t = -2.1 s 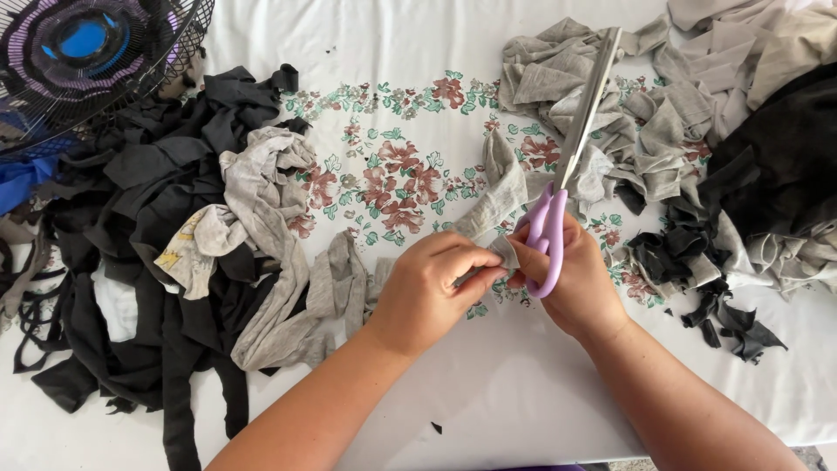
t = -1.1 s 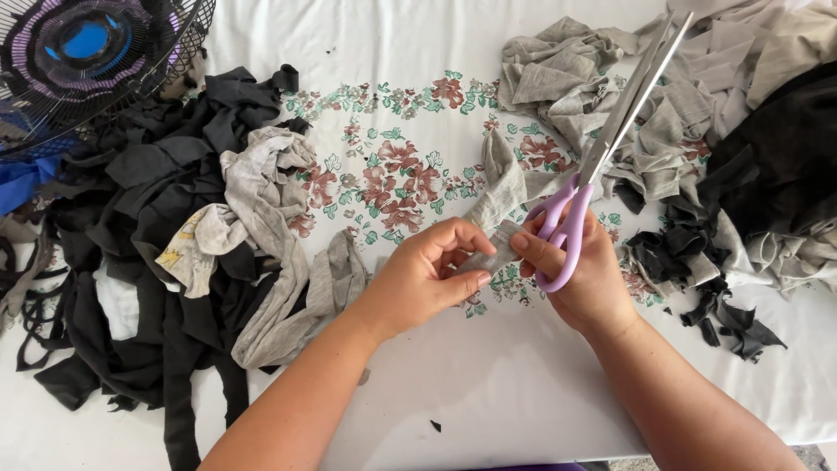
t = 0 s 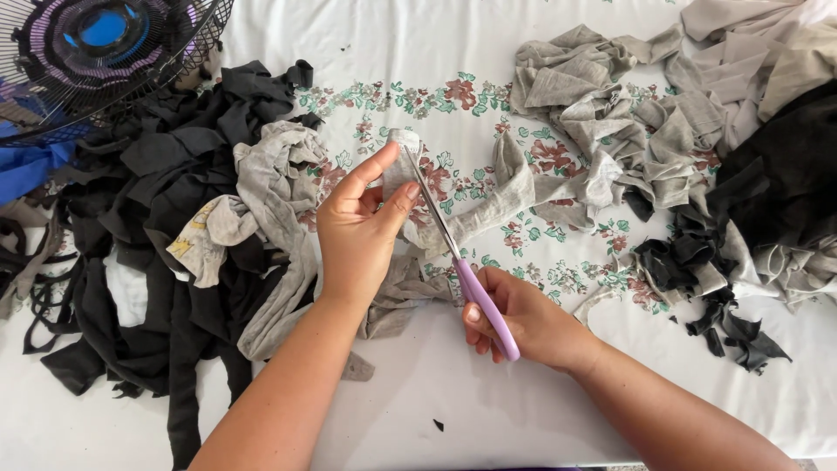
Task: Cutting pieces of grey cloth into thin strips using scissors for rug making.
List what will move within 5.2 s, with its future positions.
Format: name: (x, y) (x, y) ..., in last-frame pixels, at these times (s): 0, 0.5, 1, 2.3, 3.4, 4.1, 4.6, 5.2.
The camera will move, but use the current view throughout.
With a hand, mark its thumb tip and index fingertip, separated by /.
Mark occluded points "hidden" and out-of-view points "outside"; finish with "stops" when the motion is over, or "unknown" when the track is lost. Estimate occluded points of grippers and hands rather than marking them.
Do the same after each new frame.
purple-handled scissors: (455, 253) (454, 254) (464, 252) (462, 252) (467, 251) (471, 249) (473, 253) (477, 257)
long grey cloth strip: (460, 228) (462, 227) (460, 229) (462, 226) (463, 227) (457, 233) (450, 232) (444, 232)
left hand: (416, 192)/(397, 149) (421, 194)/(395, 146) (405, 191)/(395, 146) (420, 195)/(390, 137) (413, 193)/(384, 132) (417, 207)/(400, 141) (399, 183)/(382, 137) (392, 184)/(373, 143)
right hand: (462, 310)/(466, 310) (457, 310)/(470, 315) (471, 303)/(483, 310) (467, 305)/(480, 306) (472, 305)/(490, 302) (479, 303)/(494, 309) (483, 305)/(507, 308) (492, 312)/(514, 313)

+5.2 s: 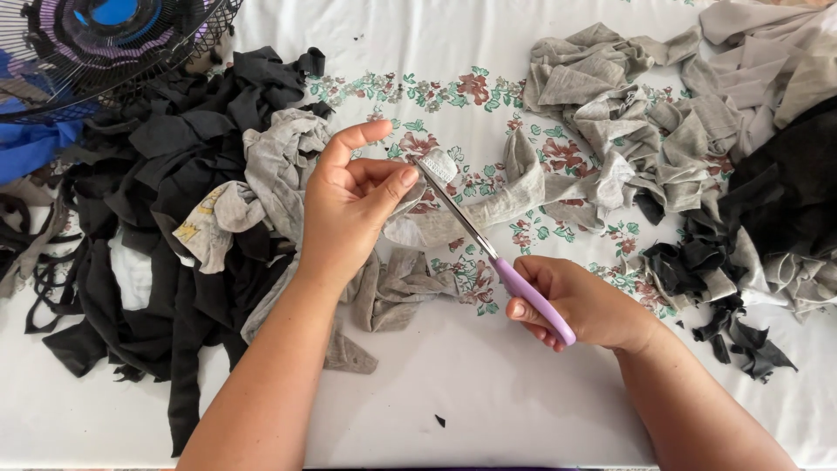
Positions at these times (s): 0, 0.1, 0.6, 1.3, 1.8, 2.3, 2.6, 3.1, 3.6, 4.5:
purple-handled scissors: (489, 251) (490, 252) (498, 255) (503, 256) (500, 251) (410, 157) (494, 136) (634, 125) (579, 138) (552, 138)
long grey cloth strip: (458, 224) (457, 225) (456, 232) (457, 238) (456, 237) (407, 246) (426, 239) (472, 177) (446, 192) (421, 227)
left hand: (408, 174)/(390, 131) (412, 178)/(391, 131) (423, 192)/(396, 138) (428, 201)/(406, 156) (433, 209)/(402, 170) (345, 159)/(359, 161) (353, 164)/(359, 169) (396, 181)/(404, 174) (293, 138)/(307, 131) (267, 138)/(275, 136)
right hand: (503, 307)/(524, 309) (503, 307)/(522, 308) (511, 304)/(528, 306) (520, 304)/(529, 303) (514, 300)/(526, 302) (423, 205)/(455, 191) (484, 191)/(511, 178) (598, 175)/(632, 164) (581, 187)/(604, 178) (557, 190)/(585, 177)

